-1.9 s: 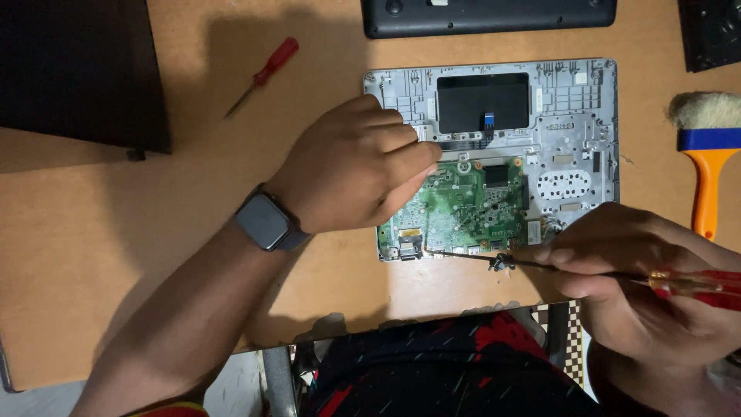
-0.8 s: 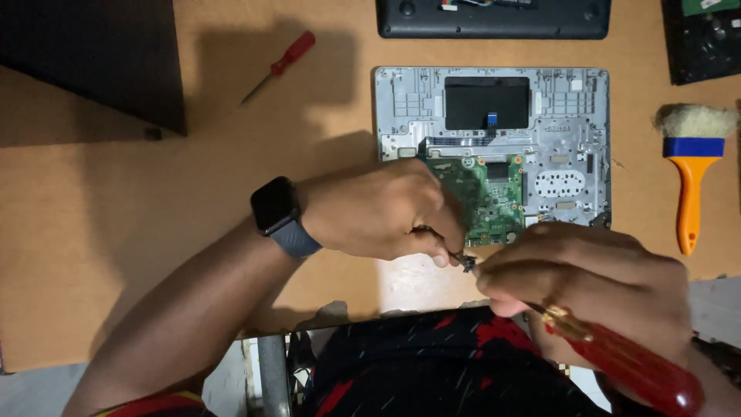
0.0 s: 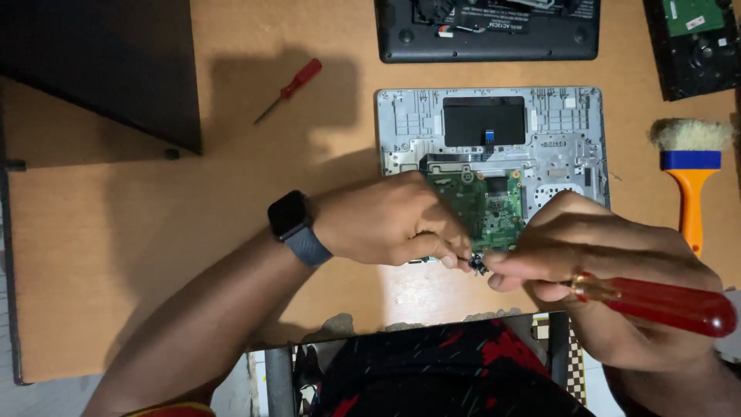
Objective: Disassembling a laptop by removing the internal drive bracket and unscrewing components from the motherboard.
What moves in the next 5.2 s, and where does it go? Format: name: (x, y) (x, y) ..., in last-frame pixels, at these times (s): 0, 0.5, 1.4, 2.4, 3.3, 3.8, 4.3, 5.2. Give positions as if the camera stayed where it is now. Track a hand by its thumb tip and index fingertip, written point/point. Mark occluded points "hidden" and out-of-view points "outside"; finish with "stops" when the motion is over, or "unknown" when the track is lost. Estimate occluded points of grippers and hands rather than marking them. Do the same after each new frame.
long screwdriver with translucent red handle: (577, 286) (569, 298) (575, 297) (563, 284) (682, 269) (616, 259) (535, 316) (502, 328)
left hand: (459, 251)/(465, 261) (461, 259)/(474, 265) (466, 274)/(466, 265) (459, 271)/(466, 257) (438, 249)/(446, 248) (439, 216)/(435, 232) (449, 220)/(444, 230) (441, 218)/(436, 229)
right hand: (558, 262)/(505, 250) (522, 314)/(504, 296) (518, 323)/(516, 297) (505, 275)/(496, 269) (607, 258)/(587, 248) (562, 261)/(559, 253) (527, 327)/(540, 315) (518, 347)/(516, 334)

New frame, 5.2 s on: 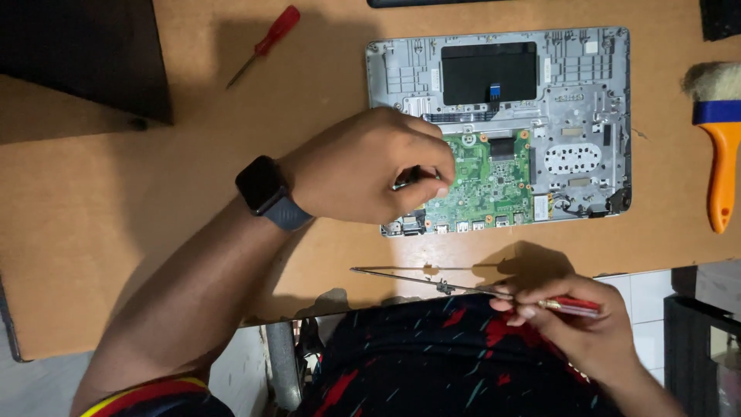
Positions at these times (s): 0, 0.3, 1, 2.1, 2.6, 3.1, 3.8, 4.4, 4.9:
long screwdriver with translucent red handle: (509, 298) (493, 299) (475, 291) (487, 264) (608, 231) (593, 202) (515, 209) (504, 253) (476, 238)
left hand: (443, 183)/(438, 195) (442, 183)/(438, 196) (442, 183)/(434, 195) (446, 176)/(444, 186) (423, 232)/(441, 237) (424, 226)/(427, 225) (403, 221)/(414, 229) (408, 237)/(419, 240) (410, 239)/(404, 237)
right hand: (527, 317)/(525, 304) (510, 318)/(512, 291) (499, 311)/(504, 295) (512, 285)/(521, 264) (643, 251)/(636, 231) (620, 212)/(591, 184) (426, 238)/(452, 224) (459, 260)/(441, 258) (431, 260)/(409, 249)

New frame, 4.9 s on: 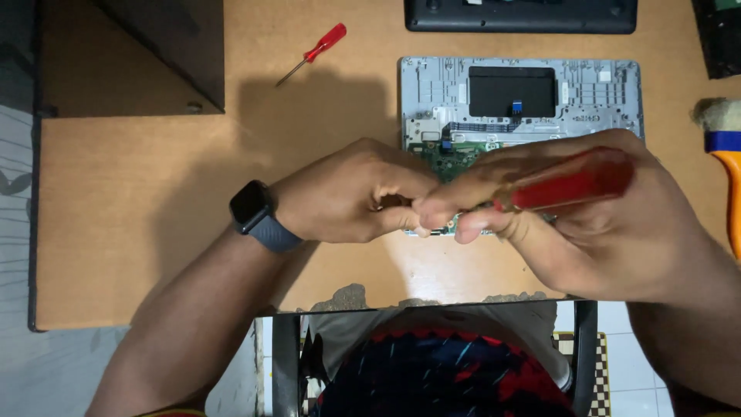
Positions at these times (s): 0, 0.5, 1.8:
long screwdriver with translucent red handle: (505, 200) (522, 205) (521, 192)
left hand: (435, 223)/(428, 223) (427, 222)/(435, 224) (423, 222)/(437, 209)
right hand: (462, 219)/(439, 215) (474, 219)/(451, 199) (454, 215)/(454, 190)

